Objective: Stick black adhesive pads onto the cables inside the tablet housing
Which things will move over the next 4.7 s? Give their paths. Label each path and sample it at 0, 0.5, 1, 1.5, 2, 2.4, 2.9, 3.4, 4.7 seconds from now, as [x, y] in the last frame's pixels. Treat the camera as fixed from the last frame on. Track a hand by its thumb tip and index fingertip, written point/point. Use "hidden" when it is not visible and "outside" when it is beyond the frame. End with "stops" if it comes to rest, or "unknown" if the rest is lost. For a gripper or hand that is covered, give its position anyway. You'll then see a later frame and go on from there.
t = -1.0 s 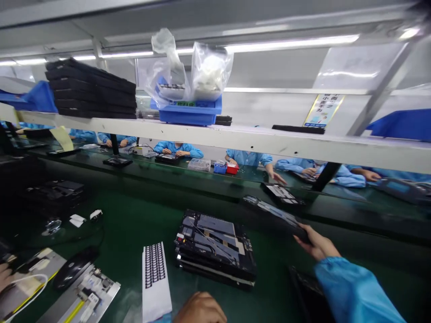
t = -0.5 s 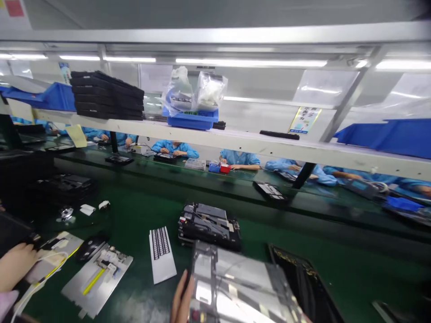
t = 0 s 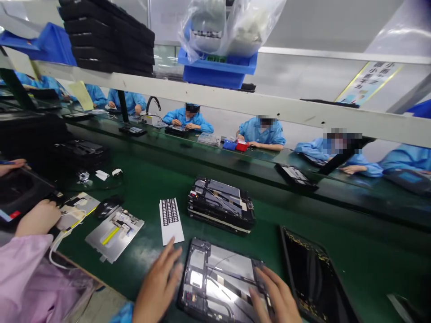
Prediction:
white sheet of black adhesive pads: [171, 221] [172, 217] [173, 215] [177, 221] [176, 221] [179, 222] stops
left hand: [177, 265]/[182, 245] [173, 235]/[168, 206] [176, 235]/[167, 202] [179, 243]/[173, 206] [180, 245]/[172, 206] [186, 247]/[186, 230] [215, 310]/[215, 303] [215, 306]/[218, 312] [217, 306]/[219, 310]
right hand: [243, 287]/[241, 268] [170, 227]/[169, 228] [172, 219]/[172, 222] [183, 236]/[182, 235] [175, 222]/[174, 225] [226, 289]/[224, 292] [227, 321]/[222, 317] [225, 317]/[220, 313] outside/[224, 309]

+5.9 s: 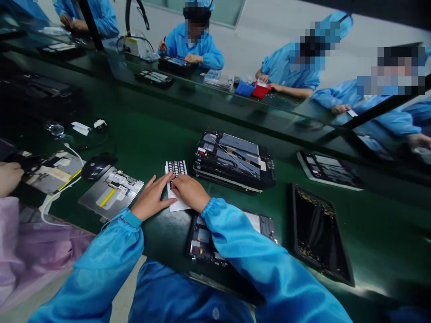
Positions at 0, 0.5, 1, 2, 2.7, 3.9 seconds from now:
black tablet housing with cables: [226, 240] [226, 240] [218, 226] stops
white sheet of black adhesive pads: [177, 184] [177, 181] [172, 175] stops
left hand: [175, 198]/[174, 172] [174, 191]/[176, 176] [246, 272]/[249, 263] [248, 265]/[249, 267] [251, 264]/[250, 266] [245, 263]/[248, 262]
right hand: [173, 186]/[171, 188] [287, 247]/[282, 247] [271, 273]/[266, 270] [257, 272]/[251, 267] [263, 272]/[259, 267] [254, 283]/[254, 265]

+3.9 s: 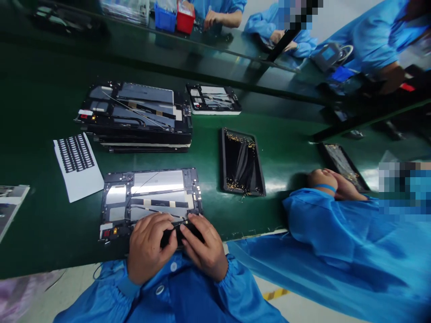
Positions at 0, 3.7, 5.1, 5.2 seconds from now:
black tablet housing with cables: [152, 203] [127, 104] stops
black tablet housing with cables: hidden [156, 221] [152, 212] [158, 211]
left hand: [172, 229]/[173, 227] [104, 243]/[106, 220] [112, 230]/[111, 219] [134, 248]/[135, 236]

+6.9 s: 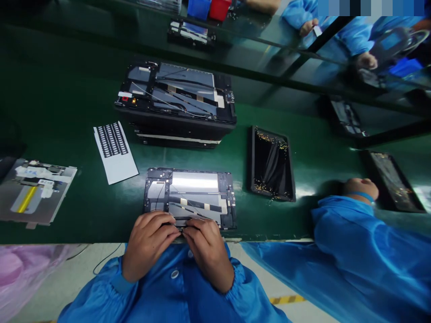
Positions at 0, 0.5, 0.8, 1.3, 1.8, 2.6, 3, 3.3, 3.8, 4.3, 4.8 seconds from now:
black tablet housing with cables: [190, 201] [189, 202] [189, 207] [169, 216] [169, 216] [179, 201] stops
white sheet of black adhesive pads: [115, 153] [115, 153] [115, 153] [120, 171] [119, 171] [116, 164] stops
left hand: [176, 231]/[177, 231] [173, 236]/[171, 231] [133, 206]/[136, 197] [117, 191]/[109, 169] [118, 190]/[113, 165] [195, 232]/[196, 221] [202, 227]/[201, 227] [203, 226]/[202, 227] [205, 225]/[207, 227] [207, 224]/[206, 226] [203, 225]/[202, 224]
right hand: [187, 234]/[182, 230] [185, 242]/[181, 233] [180, 242]/[171, 231] [126, 173]/[122, 175] [120, 168]/[122, 174] [218, 226]/[214, 227] [212, 230]/[208, 227] [211, 229]/[207, 227] [218, 228]/[215, 227] [216, 228]/[213, 226] [213, 236]/[210, 224]

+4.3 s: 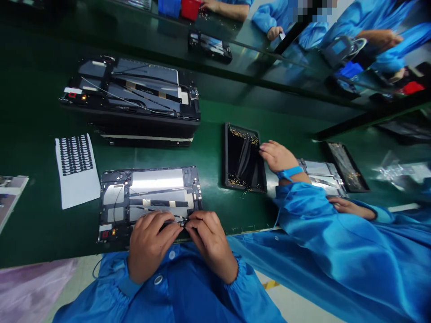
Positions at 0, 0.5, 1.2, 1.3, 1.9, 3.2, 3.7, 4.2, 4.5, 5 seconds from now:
black tablet housing with cables: [151, 204] [150, 203] [151, 202] [151, 203] [155, 203] [156, 203] [153, 202] [152, 202] [151, 202] [149, 214]
left hand: [178, 226]/[179, 228] [176, 227]/[174, 226] [148, 233]/[140, 223] [152, 234]/[145, 221] [154, 235]/[145, 222] [136, 236]/[134, 223] [145, 230]/[133, 215] [147, 232]/[133, 214] [144, 233]/[132, 216] [114, 249]/[102, 227]
right hand: [190, 228]/[186, 227] [188, 237]/[183, 225] [190, 231]/[197, 213] [187, 227]/[195, 212] [190, 228]/[195, 214] [189, 229]/[195, 215] [189, 226]/[194, 214] [187, 229]/[185, 226] [183, 236]/[179, 226] [191, 227]/[194, 214]

